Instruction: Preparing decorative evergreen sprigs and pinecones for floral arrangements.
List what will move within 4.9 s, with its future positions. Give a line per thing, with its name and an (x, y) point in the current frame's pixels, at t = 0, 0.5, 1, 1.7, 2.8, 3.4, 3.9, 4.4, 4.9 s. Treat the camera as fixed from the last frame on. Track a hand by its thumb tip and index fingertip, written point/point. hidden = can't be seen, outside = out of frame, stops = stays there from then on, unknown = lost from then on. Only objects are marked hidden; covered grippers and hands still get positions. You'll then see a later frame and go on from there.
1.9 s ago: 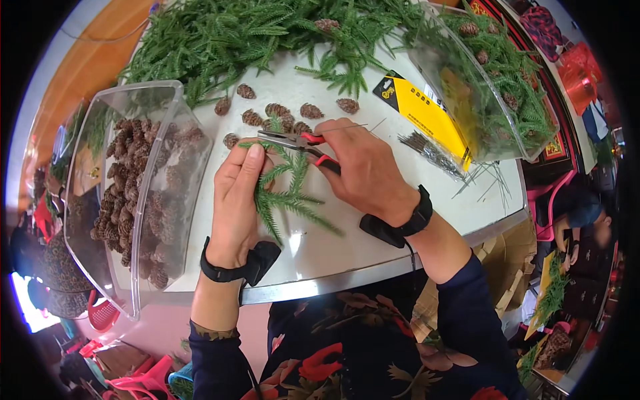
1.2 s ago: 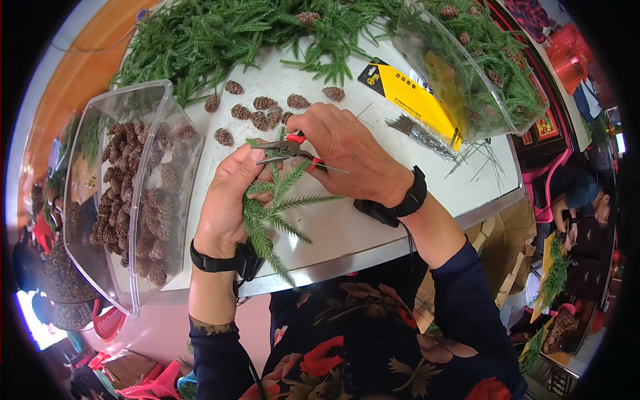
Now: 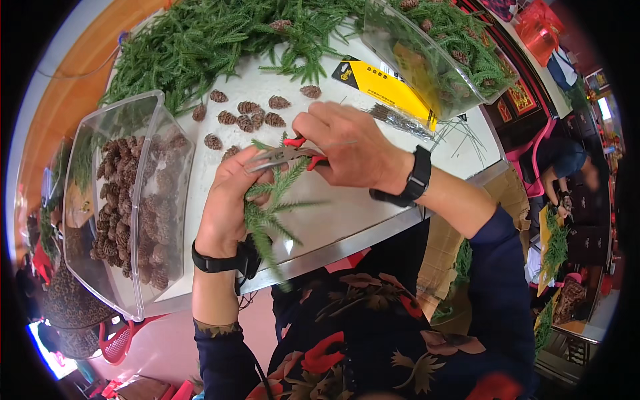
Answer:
red-handled needle-nose pliers: (292, 153) (279, 143) (307, 143) (439, 155) (427, 167) (405, 174) (406, 170) (401, 173) (398, 167)
green evergreen sprig: (270, 205) (273, 177) (292, 185) (294, 192) (286, 191) stops
evergreen sprig with attached pinecone: (281, 25) (281, 25) (281, 25) (281, 25) (281, 25) (281, 25) (277, 16) outside (443, 3)
thin green wire: hidden (302, 116) (332, 111) hidden (436, 158) stops
left hand: (258, 151)/(273, 162) (253, 147)/(258, 163) (266, 153)/(256, 175) (277, 165)/(268, 152) (228, 149)/(234, 148) (253, 48)/(252, 34) (260, 26)/(264, 9) outside outside
right hand: (307, 152)/(309, 135) (296, 174)/(306, 165) (314, 168)/(335, 165) (433, 165)/(431, 177) (406, 171)/(408, 162) (395, 177)/(401, 163) (395, 177)/(401, 164) (392, 178)/(402, 163) (388, 177)/(400, 162)

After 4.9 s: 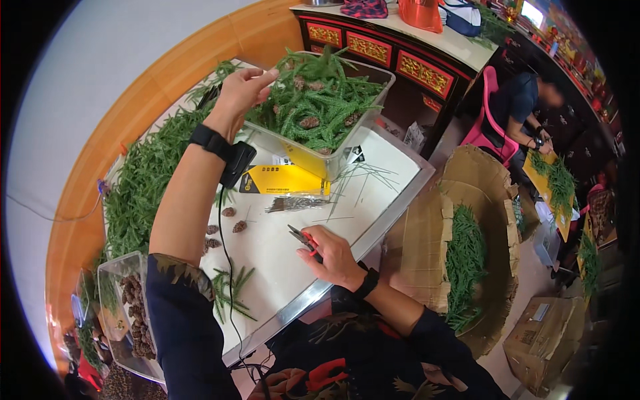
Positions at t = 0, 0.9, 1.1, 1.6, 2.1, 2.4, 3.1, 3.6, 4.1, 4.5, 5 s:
red-handled needle-nose pliers: (307, 241) (306, 242) (306, 243) (310, 241) (314, 239) (317, 241) (299, 214) (245, 240) (265, 223) (279, 221) (283, 223)
green evergreen sprig: hidden hidden hidden hidden (165, 199) (141, 185) (214, 249) (226, 274) (239, 261) (229, 256) (230, 261)
left hand: (272, 72)/(268, 72) (180, 192)/(178, 183) (175, 193)/(175, 184) (160, 191)/(156, 175) (158, 203)/(156, 190) (137, 184)/(133, 179) (192, 252)/(192, 244) (211, 263)/(211, 253) (225, 268)/(225, 262) (215, 269)/(222, 265) (221, 271)/(224, 269)
right hand: (302, 251)/(307, 236) (304, 251)/(308, 236) (303, 252)/(307, 236) (305, 251)/(309, 237) (306, 249)/(308, 236) (307, 250)/(309, 238) (280, 239)/(281, 229) (241, 270)/(242, 263) (252, 249)/(254, 250) (265, 241)/(263, 242) (269, 247)/(269, 244)

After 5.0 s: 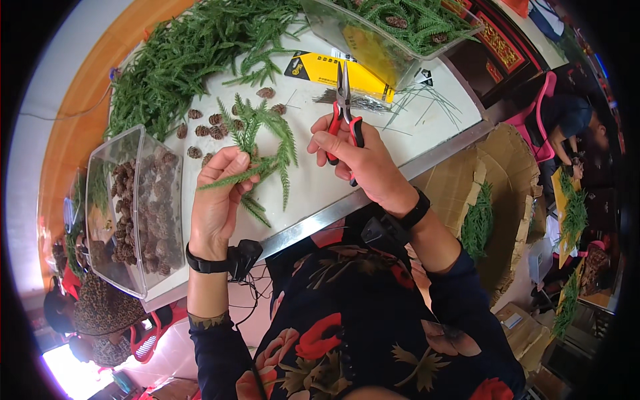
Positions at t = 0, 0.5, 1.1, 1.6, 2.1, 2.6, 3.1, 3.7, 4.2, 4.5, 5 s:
red-handled needle-nose pliers: (343, 111) (316, 129) (330, 121) (330, 116) (296, 115) (327, 113) (318, 127) (333, 121) (377, 106) (375, 113) (376, 128)
green evergreen sprig: (258, 146) (261, 164) (265, 164) (242, 160) (243, 173) (253, 164) (252, 165) (244, 166) (249, 175) (251, 175) (255, 177)
left hand: (243, 157)/(247, 155) (227, 165)/(234, 148) (231, 168)/(236, 156) (242, 179)/(237, 167) (247, 188)/(243, 164) (258, 193)/(227, 144) (243, 178)/(223, 143) (227, 174)/(213, 141) (229, 170)/(235, 149) (236, 167)/(237, 154) (225, 103)/(221, 97)
right hand: (319, 135)/(315, 133) (301, 158)/(296, 165) (288, 171)/(297, 150) (290, 164)/(297, 141) (268, 159)/(272, 139) (288, 143)/(295, 129) (283, 161)/(289, 148) (296, 158)/(302, 140) (344, 124)/(349, 115) (346, 132)/(350, 125) (345, 149)/(349, 141)

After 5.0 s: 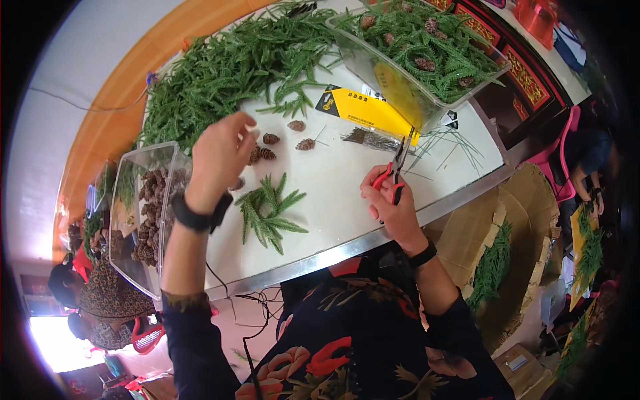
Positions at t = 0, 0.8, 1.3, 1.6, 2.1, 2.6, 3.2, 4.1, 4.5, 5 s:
red-handled needle-nose pliers: (394, 170) (374, 184) (373, 187) (388, 167) (348, 135) (358, 145) (328, 194) (328, 198) (333, 205) (337, 200)
green evergreen sprig: hidden (248, 85) (221, 80) (234, 102) (332, 130) (318, 204) (302, 184) (301, 224) (309, 251) (324, 224)
left hand: (251, 135)/(248, 128) (242, 89)/(243, 81) (204, 65)/(205, 49) (219, 93)/(223, 72) (248, 155)/(265, 129) (288, 172)/(298, 165) (288, 178)/(284, 172) (292, 191)/(297, 188) (308, 214)/(318, 213) (315, 205)/(316, 198)
right hand: (362, 189)/(367, 181) (354, 198)/(358, 189) (353, 198)/(357, 190) (365, 182)/(370, 174) (323, 145)/(342, 128) (333, 197)/(334, 174) (324, 218)/(343, 208) (339, 219)/(347, 201) (347, 203)/(344, 188) (349, 226)/(349, 207)

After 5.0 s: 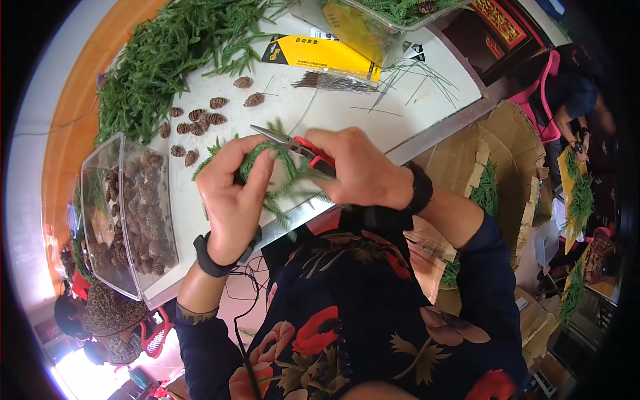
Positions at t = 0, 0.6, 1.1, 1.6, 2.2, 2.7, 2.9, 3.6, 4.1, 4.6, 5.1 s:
red-handled needle-nose pliers: (298, 148) (350, 97) (341, 100) (349, 126) (343, 137) (340, 135) (338, 134) (342, 132) (345, 132) (332, 80) (305, 76)
green evergreen sprig: (280, 176) (268, 187) (238, 173) (227, 171) (229, 171) (230, 177) stops
green evergreen sprig: hidden hidden hidden hidden hidden (237, 51) (237, 49) (235, 47) (225, 80) (227, 87) (240, 101)
left hand: (272, 157)/(272, 150) (253, 160)/(258, 155) (218, 152)/(218, 141) (213, 158)/(211, 148) (219, 162)/(201, 143) (220, 61)/(220, 58) (218, 61)/(223, 57) (200, 42)/(211, 37) (185, 81)/(193, 76) (196, 105)/(199, 94) (221, 121)/(222, 103)
right hand: (317, 176)/(313, 154) (342, 131)/(354, 128) (333, 125)/(338, 117) (357, 137)/(355, 118) (359, 143)/(354, 125) (354, 143)/(353, 124) (355, 144)/(353, 122) (355, 141)/(355, 123) (356, 139)/(355, 122) (293, 117)/(298, 103) (253, 114)/(267, 102)

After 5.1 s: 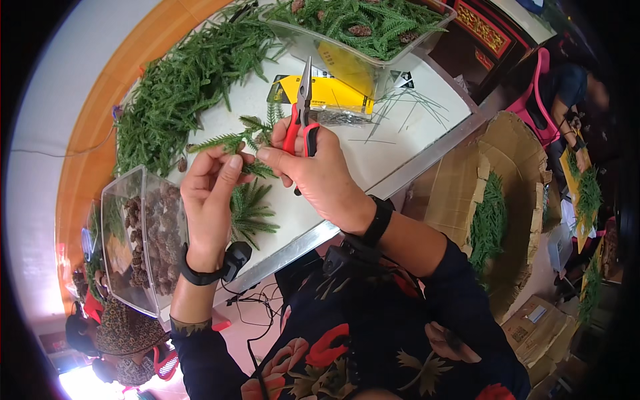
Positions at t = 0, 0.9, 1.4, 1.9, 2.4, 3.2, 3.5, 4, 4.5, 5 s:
red-handled needle-nose pliers: (302, 118) (314, 137) (400, 124) (406, 136) (400, 155) (394, 161) (396, 164) (362, 163) (309, 180) (328, 182)
green evergreen sprig: (248, 143) (249, 162) (236, 198) (244, 201) (237, 200) stops
green evergreen sprig: hidden hidden hidden hidden hidden (203, 66) (200, 143) (246, 198) (260, 223) (281, 227)
left hand: (234, 159)/(233, 143) (217, 160)/(227, 163) (212, 179)/(216, 181) (226, 188)/(221, 178) (241, 100)/(236, 86) (193, 60)/(189, 56) (156, 137)/(176, 130) (212, 206)/(231, 195) (236, 233)/(254, 222) (261, 240)/(275, 233)
right hand: (260, 153)/(272, 142) (288, 170)/(294, 166) (374, 142)/(376, 138) (379, 153)/(380, 148) (377, 162)/(379, 157) (375, 163)/(376, 161) (377, 163)/(378, 160) (335, 183)/(336, 177) (282, 215)/(287, 200) (298, 217)/(303, 204)

